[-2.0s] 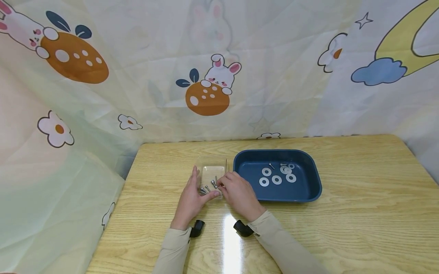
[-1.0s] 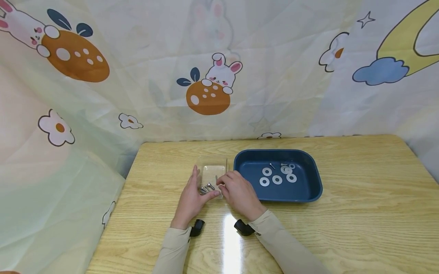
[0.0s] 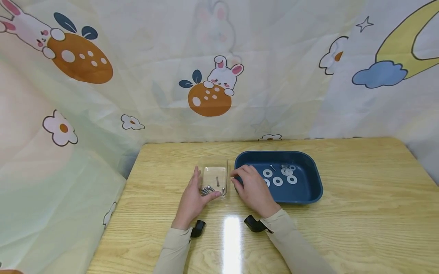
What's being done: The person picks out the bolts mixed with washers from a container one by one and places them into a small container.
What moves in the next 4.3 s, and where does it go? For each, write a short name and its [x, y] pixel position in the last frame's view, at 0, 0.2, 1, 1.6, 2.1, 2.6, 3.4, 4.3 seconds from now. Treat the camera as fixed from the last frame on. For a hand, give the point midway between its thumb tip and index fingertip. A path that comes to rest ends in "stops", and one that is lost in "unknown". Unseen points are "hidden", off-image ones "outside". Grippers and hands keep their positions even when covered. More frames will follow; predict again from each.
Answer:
right hand: [233, 179] [238, 178] [252, 174] [263, 171] [270, 171] [271, 171] [276, 175] [276, 175]

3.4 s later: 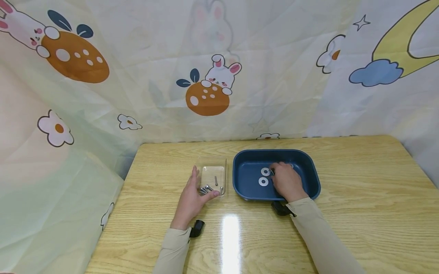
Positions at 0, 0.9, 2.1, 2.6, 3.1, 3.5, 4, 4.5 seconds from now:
small silver bolt: [272, 171] [271, 173] [269, 169] [267, 168] [262, 167] [257, 169] [251, 171] [243, 173]
right hand: [274, 174] [274, 174] [271, 170] [268, 169] [263, 169] [258, 171] [251, 173] [244, 174]

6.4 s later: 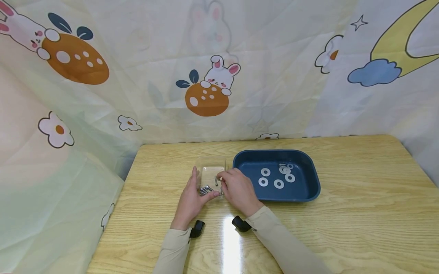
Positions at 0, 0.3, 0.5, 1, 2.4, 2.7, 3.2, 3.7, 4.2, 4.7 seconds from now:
small silver bolt: [219, 180] [218, 181] [213, 190] stops
right hand: [221, 181] [221, 181] [221, 181] [223, 180] [248, 172] [253, 171] [260, 171] [267, 170] [274, 169] [278, 169]

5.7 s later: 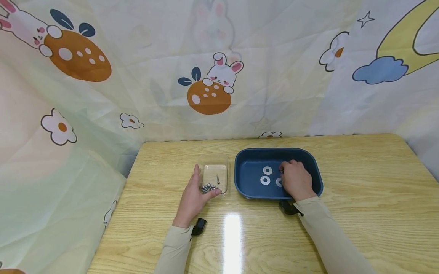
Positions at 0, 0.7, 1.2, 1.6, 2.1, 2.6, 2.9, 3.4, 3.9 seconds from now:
small silver bolt: [282, 168] [280, 168] [276, 167] [271, 167] [264, 168] [256, 169] [250, 171] [240, 172] [232, 175]
right hand: [285, 173] [280, 170] [277, 169] [271, 169] [264, 170] [256, 171] [250, 173] [240, 174] [232, 176]

